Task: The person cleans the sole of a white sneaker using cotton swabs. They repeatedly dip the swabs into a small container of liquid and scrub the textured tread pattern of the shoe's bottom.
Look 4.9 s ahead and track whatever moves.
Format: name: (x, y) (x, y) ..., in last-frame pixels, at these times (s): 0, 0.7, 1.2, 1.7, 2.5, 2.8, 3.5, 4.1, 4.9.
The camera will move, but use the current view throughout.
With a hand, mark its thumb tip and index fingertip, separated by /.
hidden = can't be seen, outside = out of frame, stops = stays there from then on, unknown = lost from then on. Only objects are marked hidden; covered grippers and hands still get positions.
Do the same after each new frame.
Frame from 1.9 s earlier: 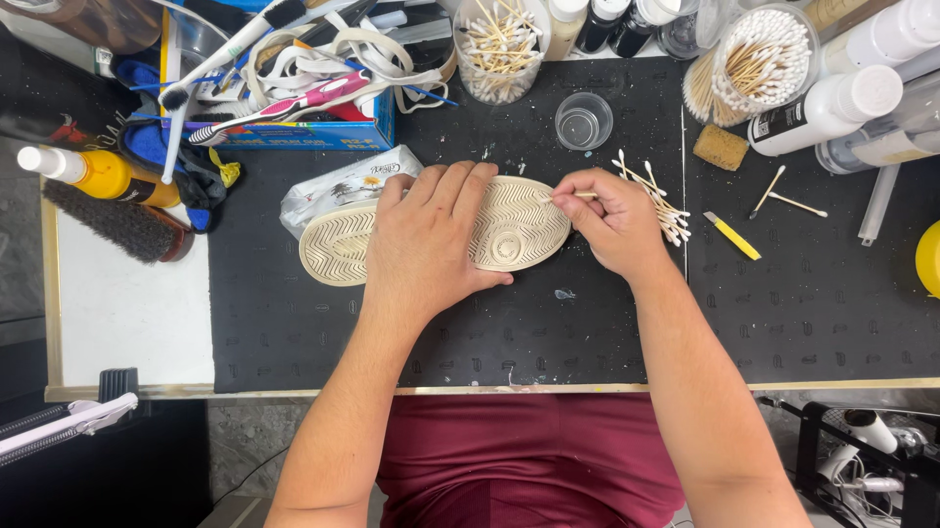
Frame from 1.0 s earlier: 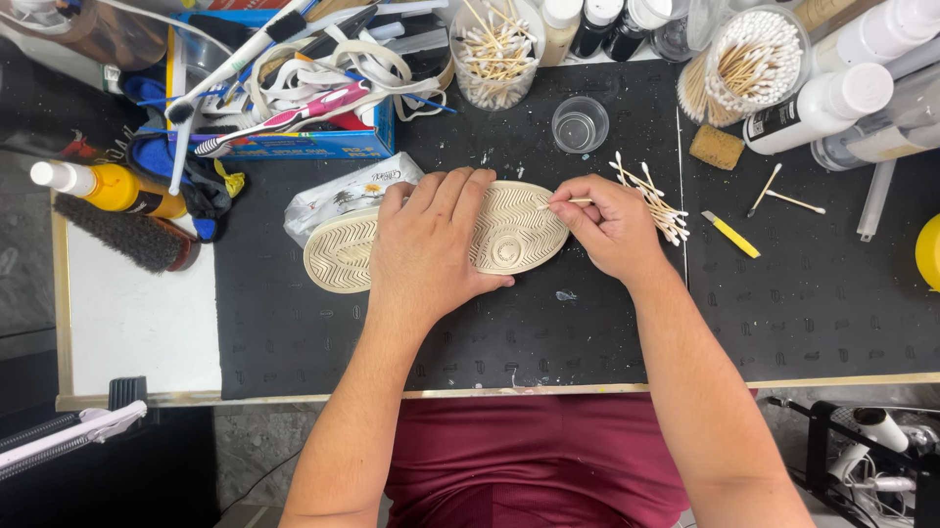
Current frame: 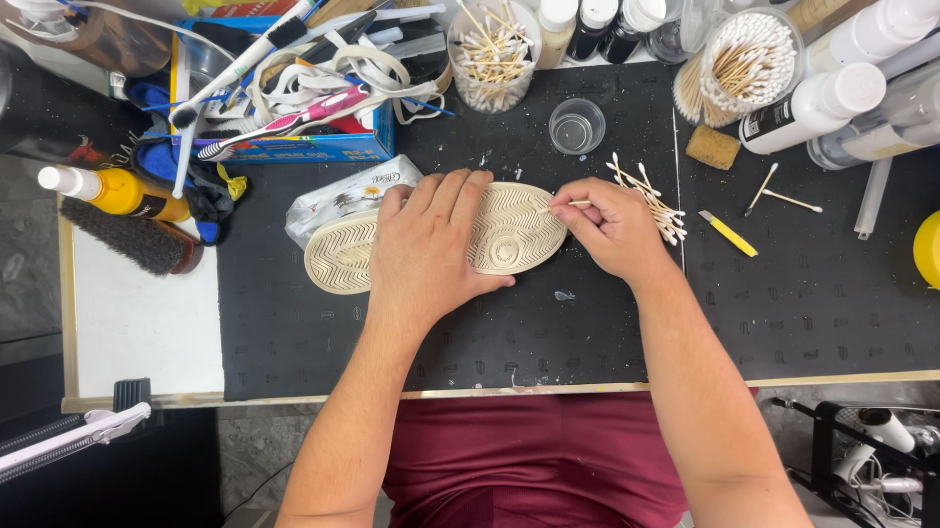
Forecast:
wooden cotton swab: (570, 205) (571, 207) (572, 205) (571, 215) (594, 127) (595, 123) (574, 222) (575, 214) (570, 211)
right hand: (558, 213)/(558, 206) (558, 217)/(556, 210) (555, 213)/(556, 209) (557, 221)/(558, 215) (574, 128)/(586, 127) (579, 124)/(592, 127) (561, 230)/(559, 221) (560, 217)/(559, 212) (555, 220)/(555, 213)

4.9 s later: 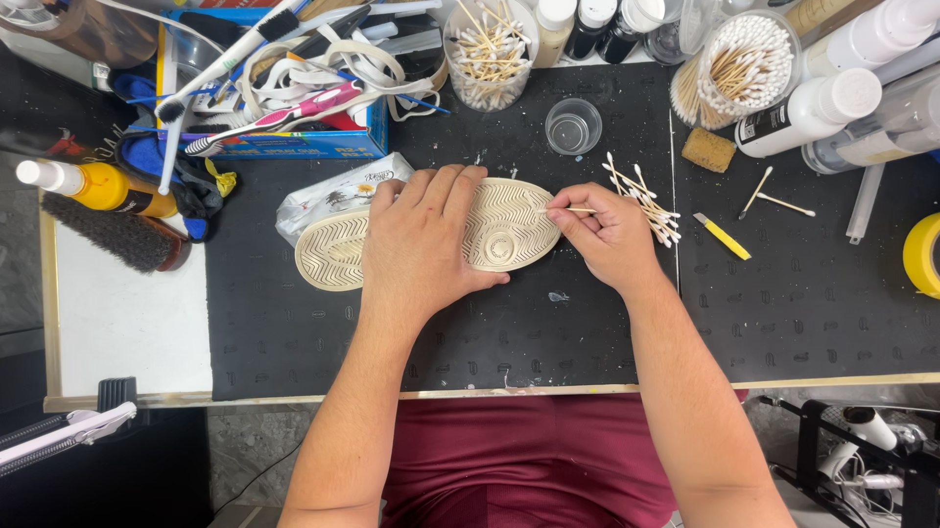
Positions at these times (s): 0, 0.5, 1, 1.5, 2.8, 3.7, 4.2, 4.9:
wooden cotton swab: (568, 210) (572, 214) (567, 220) (569, 221) (596, 189) (597, 113) (596, 122) (561, 218)
left hand: (504, 287)/(478, 169) (503, 289)/(479, 168) (503, 289)/(479, 169) (503, 288)/(479, 166) (476, 275)/(484, 167) (486, 273)/(473, 160) (487, 273)/(474, 161) (492, 279)/(472, 159)
right hand: (553, 219)/(553, 211) (554, 219)/(553, 213) (554, 221)/(555, 216) (557, 222)/(558, 217) (586, 187)/(583, 181) (584, 118)/(591, 112) (584, 128)/(594, 124) (563, 224)/(570, 218)

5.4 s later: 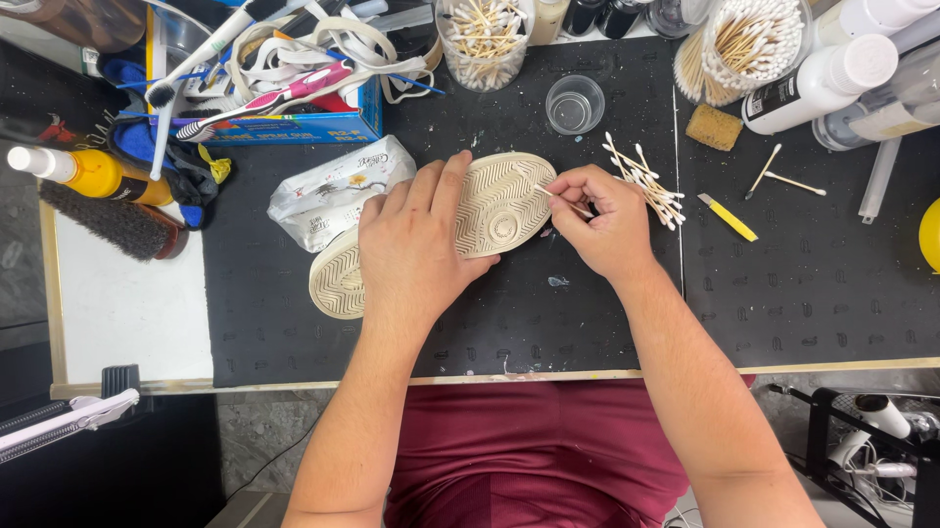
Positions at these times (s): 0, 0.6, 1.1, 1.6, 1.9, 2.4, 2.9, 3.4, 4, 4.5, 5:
white sneaker with cream sole: (432, 233) (432, 232) (433, 232) (434, 233) (433, 232) (434, 232) (434, 233) (432, 232) (440, 244) (440, 254) (433, 251)
wooden cotton swab: (564, 201) (562, 207) (562, 208) (558, 202) (551, 200) (557, 197) (545, 202) (558, 193) (600, 108) (581, 150) (537, 194)
left hand: (490, 266)/(459, 151) (490, 264)/(457, 150) (490, 263)/(457, 150) (492, 262)/(459, 150) (492, 260)/(460, 149) (492, 260)/(460, 152) (491, 260)/(459, 153) (491, 260)/(458, 150) (470, 294)/(446, 182) (478, 265)/(428, 196) (468, 243)/(442, 144)
right hand: (552, 201)/(553, 193) (547, 206)/(548, 200) (545, 206)/(546, 199) (544, 207)/(543, 199) (541, 204)/(540, 195) (547, 202)/(547, 192) (536, 207)/(536, 196) (548, 197)/(547, 189) (585, 107)/(594, 108) (563, 146)/(566, 147) (524, 190)/(524, 184)

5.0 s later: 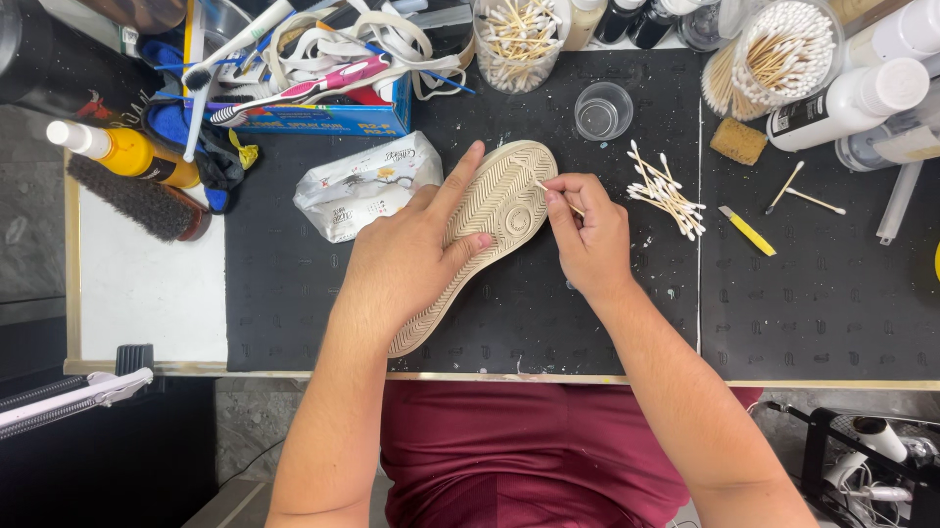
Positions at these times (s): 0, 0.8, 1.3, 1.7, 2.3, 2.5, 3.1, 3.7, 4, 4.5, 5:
wooden cotton swab: (562, 199) (556, 201) (555, 200) (549, 205) (556, 197) (554, 201) (546, 210) (603, 158) (622, 111) (576, 178) (556, 193)
left hand: (494, 243)/(475, 143) (491, 240)/(481, 152) (492, 239)/(482, 151) (493, 239)/(483, 151) (492, 240)/(482, 153) (493, 240)/(484, 152) (491, 241)/(480, 155) (485, 240)/(485, 148) (497, 245)/(498, 158) (492, 210)/(505, 130) (491, 197)/(517, 142)
right hand: (551, 195)/(550, 189) (544, 198)/(544, 190) (543, 199)/(542, 190) (541, 198)/(540, 188) (545, 195)/(545, 185) (544, 196)/(543, 187) (538, 203)/(538, 192) (595, 151)/(599, 147) (610, 110)/(618, 114) (568, 176)/(560, 166) (544, 193)/(542, 185)

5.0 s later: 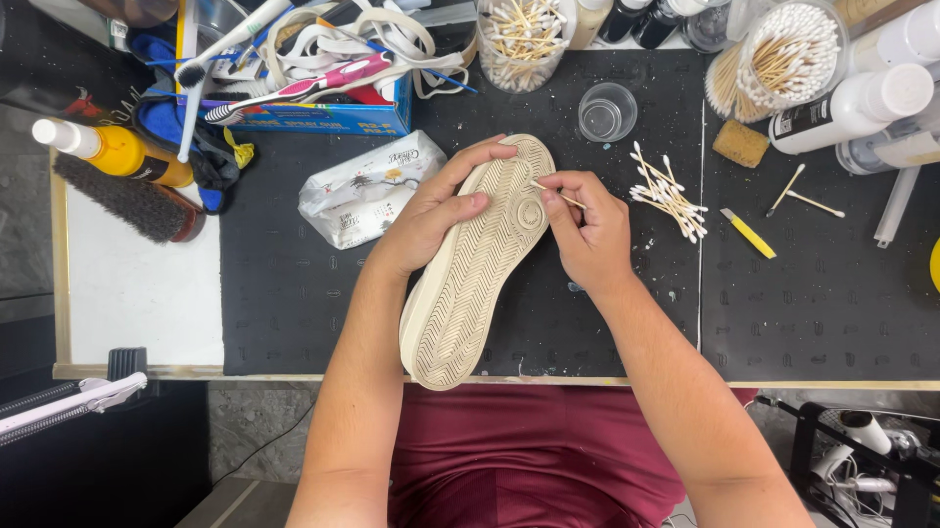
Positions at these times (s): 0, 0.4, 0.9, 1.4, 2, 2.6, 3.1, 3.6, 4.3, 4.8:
wooden cotton swab: (560, 195) (560, 199) (554, 202) (552, 202) (561, 196) (550, 202) (549, 202) (549, 202) (547, 202) (563, 122)
right hand: (547, 195)/(545, 186) (550, 195)/(544, 186) (544, 198)/(540, 190) (542, 198)/(538, 189) (550, 191)/(548, 180) (539, 198)/(535, 189) (539, 199)/(536, 188) (543, 198)/(538, 186) (539, 198)/(537, 186) (562, 123)/(560, 115)

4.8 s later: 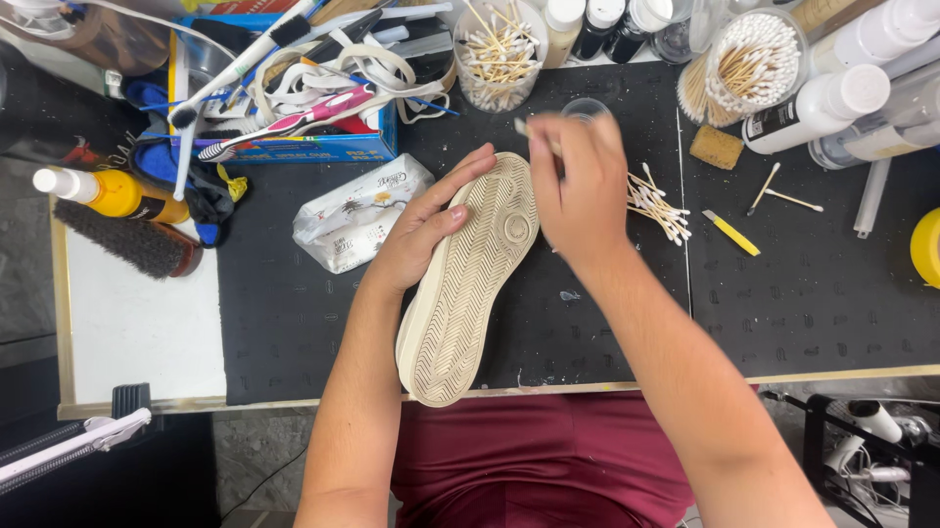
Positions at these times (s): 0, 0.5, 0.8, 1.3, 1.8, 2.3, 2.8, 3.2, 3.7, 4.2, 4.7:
wooden cotton swab: (540, 138) (530, 51) stops
wooden cotton swab: hidden hidden (644, 182) (652, 178) (660, 153) (591, 128) (542, 197) (539, 205) (617, 137) (568, 168) (535, 215)
right hand: (539, 140)/(536, 132) (636, 140)/(639, 126) (648, 189)/(657, 183) (660, 182)/(666, 182) (664, 163)/(673, 154) (592, 132)/(601, 125) (556, 203)/(553, 201) (527, 202)/(530, 198) (603, 138)/(609, 136) (560, 172)/(563, 171) (523, 212)/(522, 207)

